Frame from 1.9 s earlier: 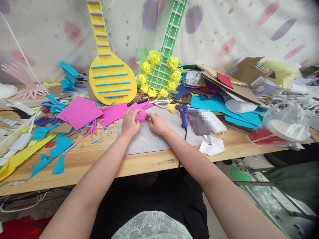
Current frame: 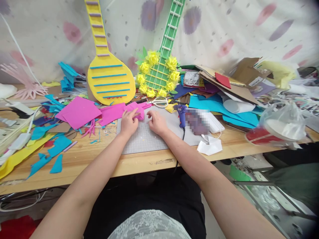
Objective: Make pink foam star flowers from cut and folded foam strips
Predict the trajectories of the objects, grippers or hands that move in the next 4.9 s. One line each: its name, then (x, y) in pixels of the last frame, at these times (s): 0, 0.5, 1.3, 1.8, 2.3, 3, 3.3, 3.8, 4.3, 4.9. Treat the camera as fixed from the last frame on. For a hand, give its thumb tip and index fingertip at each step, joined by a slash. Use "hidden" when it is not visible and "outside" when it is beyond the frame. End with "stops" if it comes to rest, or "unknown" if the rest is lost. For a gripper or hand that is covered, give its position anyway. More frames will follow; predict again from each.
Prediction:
small pink folded sheet: (138, 112) (134, 113) (141, 107) (144, 114) stops
left hand: (135, 118)/(139, 108) (128, 107)/(126, 99) (138, 108)/(139, 105) (136, 115)/(134, 111) (140, 120)/(141, 120) (141, 121)/(142, 121) (141, 121)/(142, 121) (141, 121)/(142, 121) (143, 120)/(144, 120) (144, 120)/(144, 119)
right hand: (151, 120)/(146, 116) (153, 120)/(148, 115) (153, 117)/(149, 108) (149, 120)/(147, 121) (146, 119)/(147, 120) (146, 118)/(146, 119) (146, 118)/(147, 119) (147, 117)/(148, 119) (147, 118)/(148, 118) (150, 119)/(150, 114)

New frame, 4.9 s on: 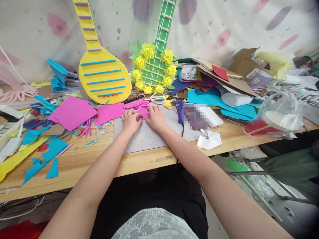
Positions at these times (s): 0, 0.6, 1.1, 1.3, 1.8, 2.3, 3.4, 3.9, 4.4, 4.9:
left hand: (142, 118)/(142, 117) (145, 117)/(142, 117) (139, 119)/(142, 117) (132, 120)/(139, 113) (133, 121)/(141, 115) (137, 115)/(139, 116) (143, 119)/(144, 120) (143, 116)/(142, 110) (142, 116)/(141, 110) (141, 116)/(142, 113)
right hand: (148, 116)/(147, 111) (147, 117)/(148, 109) (150, 116)/(149, 109) (153, 114)/(149, 110) (155, 116)/(149, 116) (156, 115)/(149, 113) (153, 117)/(147, 110) (149, 118)/(145, 109) stops

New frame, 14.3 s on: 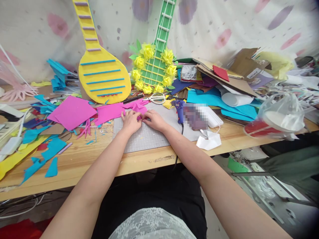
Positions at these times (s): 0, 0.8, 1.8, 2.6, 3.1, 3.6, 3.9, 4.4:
left hand: (140, 119)/(142, 117) (131, 119)/(137, 114) (130, 120)/(139, 110) (136, 121)/(140, 111) (138, 118)/(138, 111) (139, 115)/(135, 108) (138, 116)/(135, 107) (139, 115)/(138, 114)
right hand: (143, 120)/(143, 120) (146, 120)/(143, 118) (145, 121)/(143, 120) (153, 116)/(147, 114) (151, 115)/(148, 114) stops

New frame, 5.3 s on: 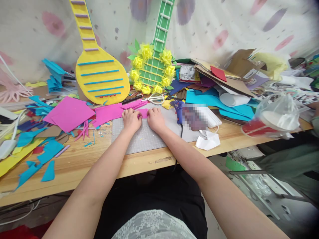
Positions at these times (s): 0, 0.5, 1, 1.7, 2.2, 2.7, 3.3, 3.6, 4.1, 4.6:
small pink folded sheet: (143, 114) (143, 114) (142, 114) (147, 115) (144, 116) (139, 108) (140, 109) (141, 116) stops
left hand: (141, 117)/(142, 117) (136, 117)/(142, 117) (135, 117)/(142, 118) (147, 110)/(153, 110) (146, 111)/(149, 112) (137, 100)/(137, 97) (135, 110)/(133, 105) (131, 119)/(134, 112) (133, 123)/(139, 115) (137, 119)/(137, 114)
right hand: (149, 115)/(147, 114) (153, 115)/(148, 115) (152, 115)/(148, 115) (159, 112)/(158, 107) (159, 113)/(158, 109) (158, 112)/(157, 108) (147, 116)/(143, 114) (152, 115)/(147, 116) (151, 119)/(146, 118) (149, 118)/(148, 117)

